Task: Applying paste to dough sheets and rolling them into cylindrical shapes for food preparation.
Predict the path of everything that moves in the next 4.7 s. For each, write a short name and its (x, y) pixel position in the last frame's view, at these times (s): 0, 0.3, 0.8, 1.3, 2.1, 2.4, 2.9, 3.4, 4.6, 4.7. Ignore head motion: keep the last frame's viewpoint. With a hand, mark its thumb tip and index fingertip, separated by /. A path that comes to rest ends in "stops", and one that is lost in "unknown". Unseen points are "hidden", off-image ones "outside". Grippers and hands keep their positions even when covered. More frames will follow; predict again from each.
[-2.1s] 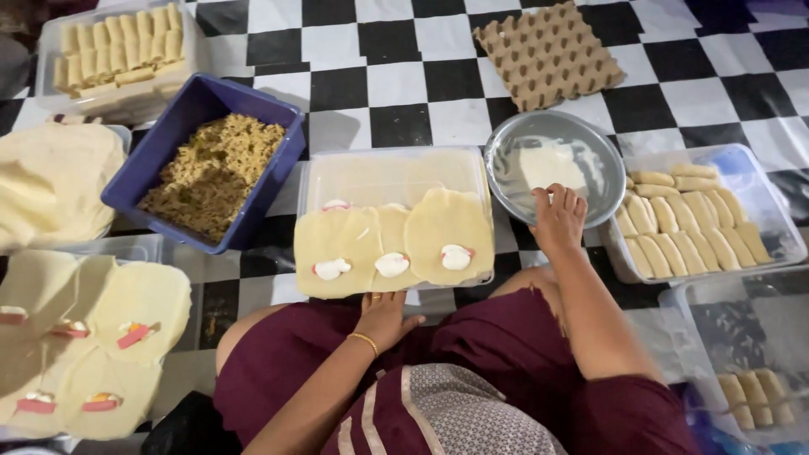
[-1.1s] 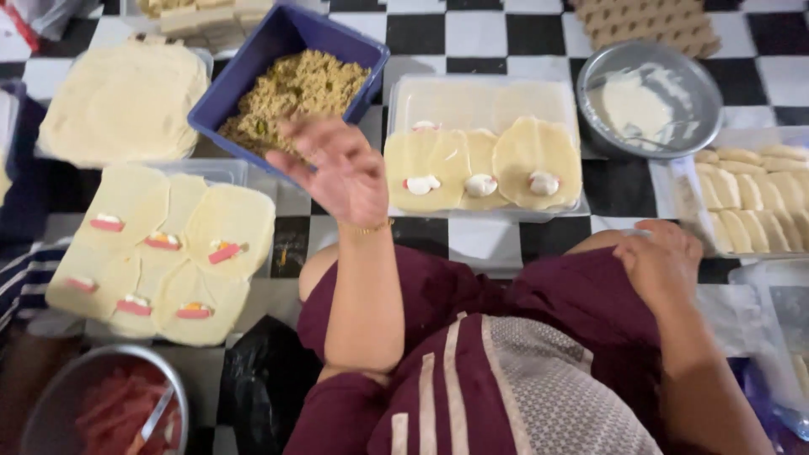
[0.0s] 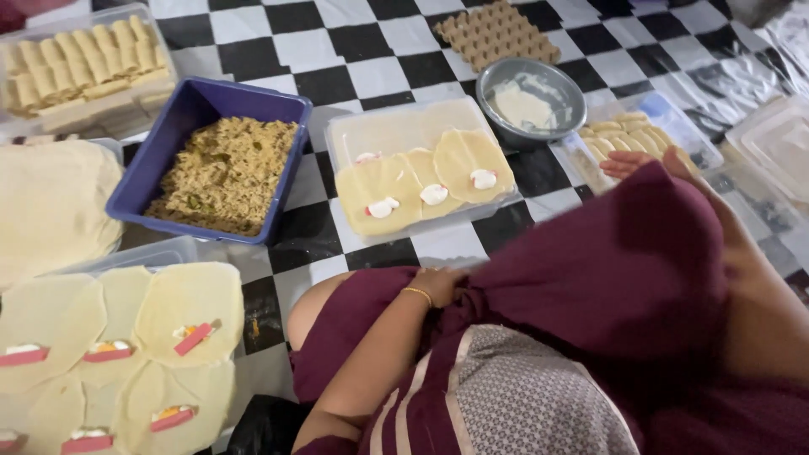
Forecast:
pale dough sheet with filling: (471, 166) (471, 166) (471, 166) (471, 166) (460, 172) (460, 167) (456, 164) (453, 158) (467, 162) (466, 161)
left hand: (467, 291)/(470, 271) (468, 311)/(480, 288) (478, 305)/(484, 291) (521, 253)/(515, 244) (462, 215)/(456, 211) (466, 206)/(462, 203) (448, 188)/(444, 178) (433, 187)/(428, 183) (489, 205)/(486, 178) (495, 210)/(491, 180)
right hand: (684, 164)/(630, 178) (684, 161)/(610, 167) (634, 160)/(601, 167) (648, 115)/(649, 106) (499, 204)/(503, 198) (496, 194)/(504, 190) (484, 171)/(482, 172) (468, 185)/(463, 181) (497, 172)/(498, 173) (497, 173)/(497, 173)

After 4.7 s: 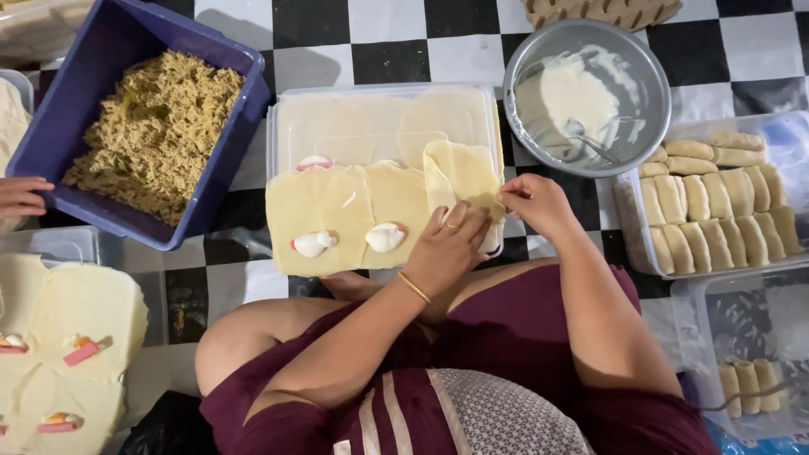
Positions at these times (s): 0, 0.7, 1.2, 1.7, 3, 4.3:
left hand: (482, 257)/(487, 219) (425, 199)/(422, 187) (477, 240)/(478, 204) (480, 260)/(479, 222) (451, 230)/(448, 215) (448, 235)/(442, 210)
right hand: (503, 202)/(505, 198) (474, 216)/(469, 207) (490, 166)/(485, 161) (478, 162)/(480, 162) (473, 228)/(472, 208) (467, 226)/(473, 205)

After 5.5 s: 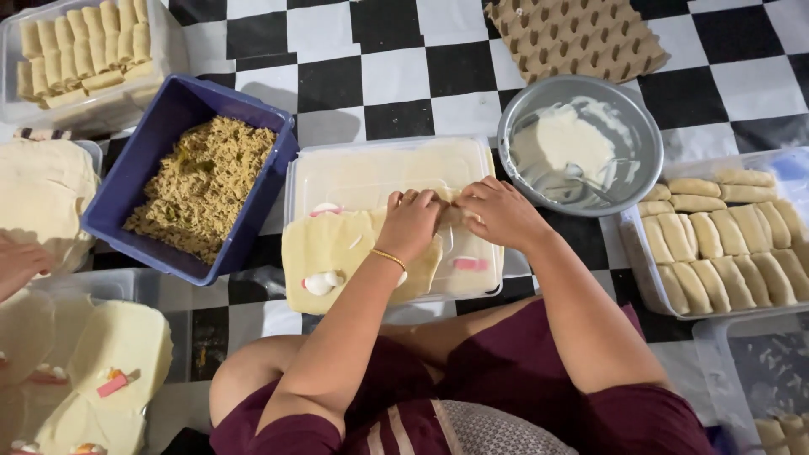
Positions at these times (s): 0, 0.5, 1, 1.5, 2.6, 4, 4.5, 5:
pale dough sheet with filling: (449, 202) (448, 193) (461, 192) (442, 221) (679, 215) hidden hidden hidden
pale dough sheet with filling: (327, 257) (327, 257) (327, 257) (327, 257) (314, 269) (355, 242) (358, 238) (368, 241)
left hand: (435, 217)/(438, 213) (425, 190)/(431, 186) (447, 213)/(449, 182) (387, 209)/(443, 194) (320, 260)/(325, 235) (320, 291)/(317, 283) (300, 277)/(306, 283) (309, 273)/(309, 271)
right hand: (472, 220)/(468, 210) (474, 189)/(470, 189) (468, 194)/(467, 171) (444, 280)/(445, 200) (680, 226)/(692, 216) (351, 262)/(350, 256) (319, 287)/(309, 282) (398, 243)/(405, 240)

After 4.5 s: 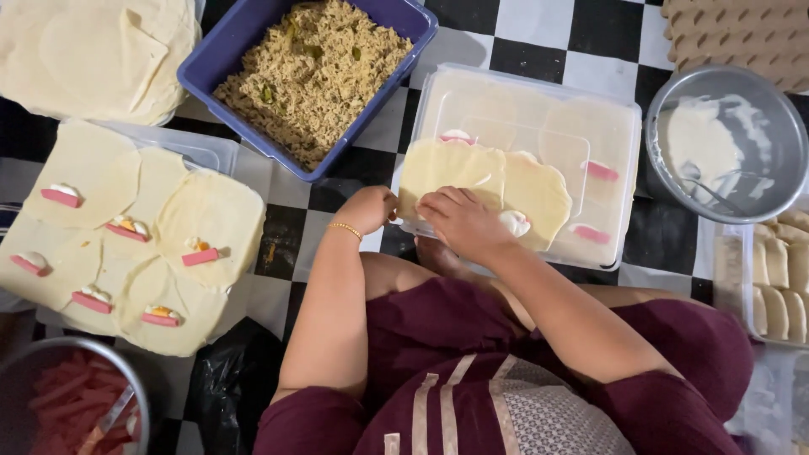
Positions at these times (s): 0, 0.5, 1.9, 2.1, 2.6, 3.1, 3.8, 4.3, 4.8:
left hand: (393, 202)/(392, 209) (419, 201)/(415, 198) (410, 168)/(405, 165) (416, 180)/(411, 181) (431, 225)/(426, 198) (426, 225)/(430, 200) (424, 213)/(427, 195) (433, 183)/(422, 168) (433, 155)/(436, 143)
right hand: (434, 218)/(424, 211) (504, 194)/(507, 193) (447, 201)/(449, 197) (451, 204)/(443, 199) (448, 226)/(447, 198) (439, 175)/(447, 175) (448, 210)/(457, 193) (462, 188)/(462, 179) (474, 163)/(469, 152)

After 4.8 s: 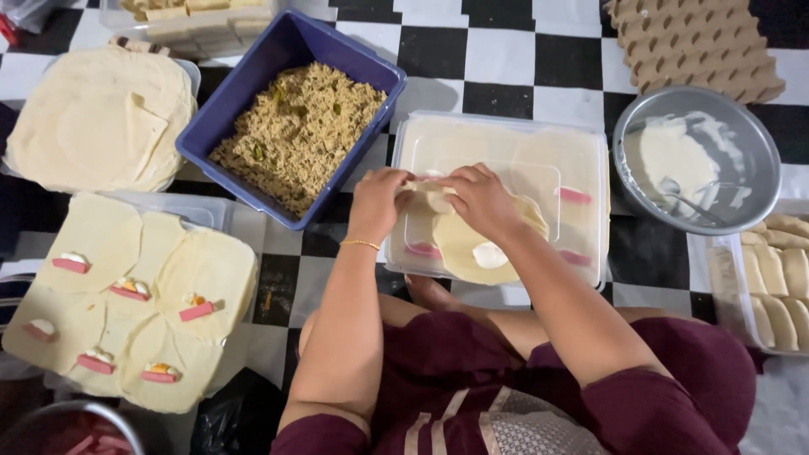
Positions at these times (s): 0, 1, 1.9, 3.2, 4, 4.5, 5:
pale dough sheet with filling: (427, 198) (438, 174) (430, 194) (717, 231) hidden hidden hidden
pale dough sheet with filling: (480, 240) (480, 240) (480, 240) (480, 240) (500, 242) (467, 244) (464, 232)
left hand: (410, 194)/(412, 183) (429, 182)/(425, 158) (409, 172)/(441, 173) (348, 203)/(348, 196) (454, 279)/(439, 245) (447, 283)/(433, 275) (435, 258)/(425, 255)
right hand: (449, 199)/(444, 189) (452, 188)/(450, 167) (421, 231)/(433, 167) (731, 246)/(721, 221) (727, 228)/(740, 208) (508, 276)/(512, 271) (476, 268)/(473, 255)

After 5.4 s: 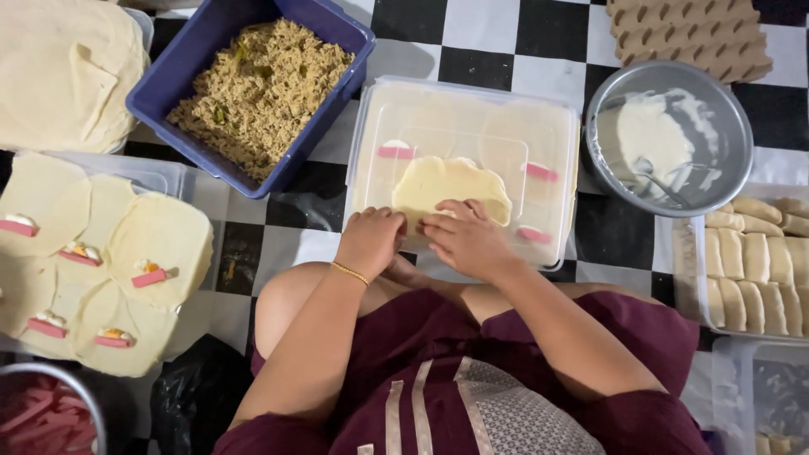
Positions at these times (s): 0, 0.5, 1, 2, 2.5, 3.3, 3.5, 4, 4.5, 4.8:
pale dough sheet with filling: (451, 195) (459, 197) (446, 195) (453, 193) (448, 194) (449, 192) (449, 189) (450, 180) (458, 172) (458, 168)
left hand: (399, 240)/(399, 229) (440, 233)/(440, 227) (438, 207)/(431, 195) (468, 251)/(457, 213) (468, 263)/(457, 216) (443, 230)/(439, 215) (442, 223)/(435, 204) (438, 211)/(433, 194) (429, 176)/(436, 163) (435, 187)/(432, 174)
right hand: (434, 241)/(426, 227) (503, 211)/(509, 211) (466, 208)/(464, 204) (470, 190)/(472, 184) (466, 182)/(461, 173) (456, 228)/(461, 215) (458, 231)/(465, 212) (464, 210)/(463, 193) (464, 188)/(457, 171) (462, 190)/(459, 168)

